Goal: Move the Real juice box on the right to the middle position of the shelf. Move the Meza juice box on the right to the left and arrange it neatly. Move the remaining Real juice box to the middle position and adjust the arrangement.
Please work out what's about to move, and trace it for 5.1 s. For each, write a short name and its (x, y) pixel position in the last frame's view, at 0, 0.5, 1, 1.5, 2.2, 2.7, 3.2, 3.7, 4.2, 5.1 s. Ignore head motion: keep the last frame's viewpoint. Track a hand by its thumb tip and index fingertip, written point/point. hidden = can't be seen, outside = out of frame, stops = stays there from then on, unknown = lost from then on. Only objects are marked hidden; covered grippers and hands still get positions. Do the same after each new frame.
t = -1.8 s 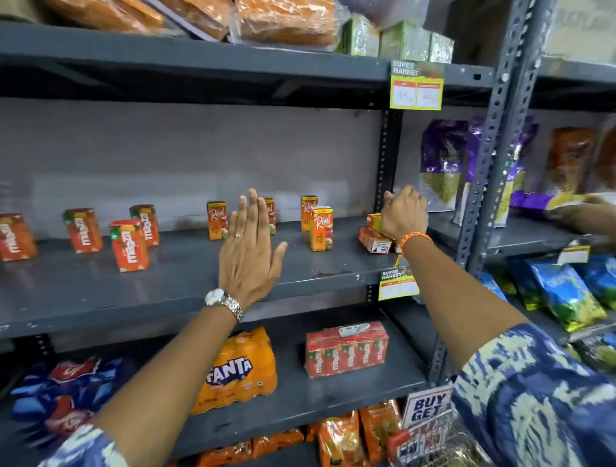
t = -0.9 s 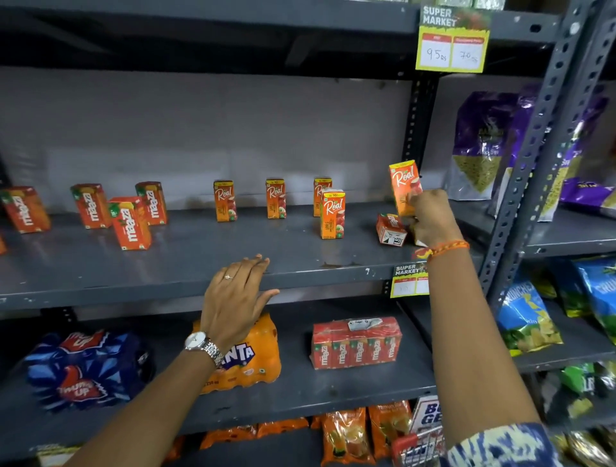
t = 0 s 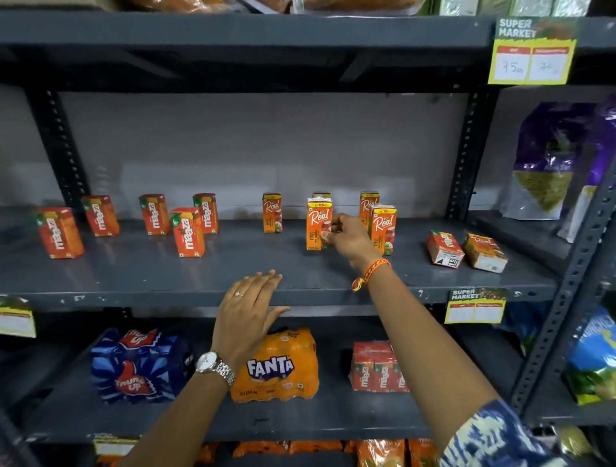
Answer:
red Maaza juice box: (445, 248) (445, 248) (445, 248) (430, 245) (373, 201) (173, 219) (117, 232) stops
orange Real juice box: (484, 252) (484, 252) (484, 252) (484, 252) (484, 252) (484, 252) (484, 252) (484, 252) (484, 252) (449, 241)
left hand: (285, 305)/(272, 278) (286, 305)/(274, 277) (313, 302)/(299, 276) (312, 303)/(299, 275) (249, 300)/(238, 277) (101, 296)/(99, 281) (70, 300)/(74, 282) (95, 302)/(95, 280) (248, 304)/(243, 277) (276, 297)/(271, 274)
right hand: (321, 234)/(324, 225) (320, 241)/(327, 232) (455, 233)/(472, 246) (439, 244)/(451, 247) (368, 223)/(370, 212) (172, 240)/(180, 228) (115, 247)/(137, 235) (153, 239)/(153, 230) (369, 211)/(371, 213) (457, 238)/(465, 242)

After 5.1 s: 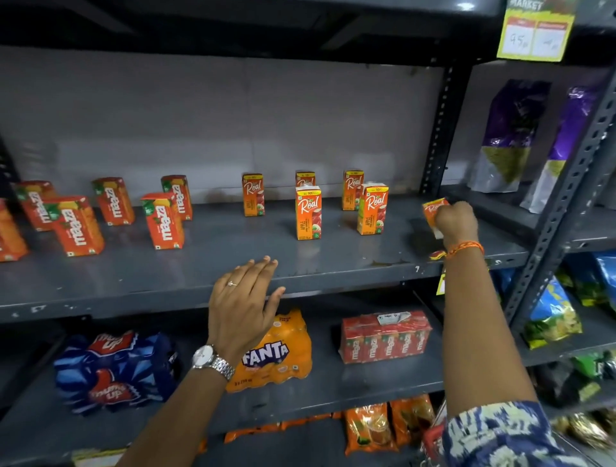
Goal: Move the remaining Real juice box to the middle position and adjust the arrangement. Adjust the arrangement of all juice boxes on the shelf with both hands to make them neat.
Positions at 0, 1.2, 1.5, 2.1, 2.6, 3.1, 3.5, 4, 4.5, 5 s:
orange Real juice box: (436, 216) (252, 213) stops
left hand: (276, 285)/(267, 262) (220, 293)/(212, 273) (215, 265)/(207, 281) (252, 237)/(248, 230) (256, 235)/(250, 232) (258, 232)/(249, 230) (259, 233)/(237, 221) (265, 273)/(241, 263) (248, 284)/(231, 262) (84, 262)/(79, 256)
right hand: (446, 213)/(451, 216) (255, 227)/(261, 211) (254, 230)/(263, 212) (306, 228)/(314, 209) (314, 224)/(317, 211) (313, 221)/(318, 210) (319, 220)/(327, 204) (354, 224)/(381, 208) (355, 224)/(401, 201) (186, 263)/(207, 249)

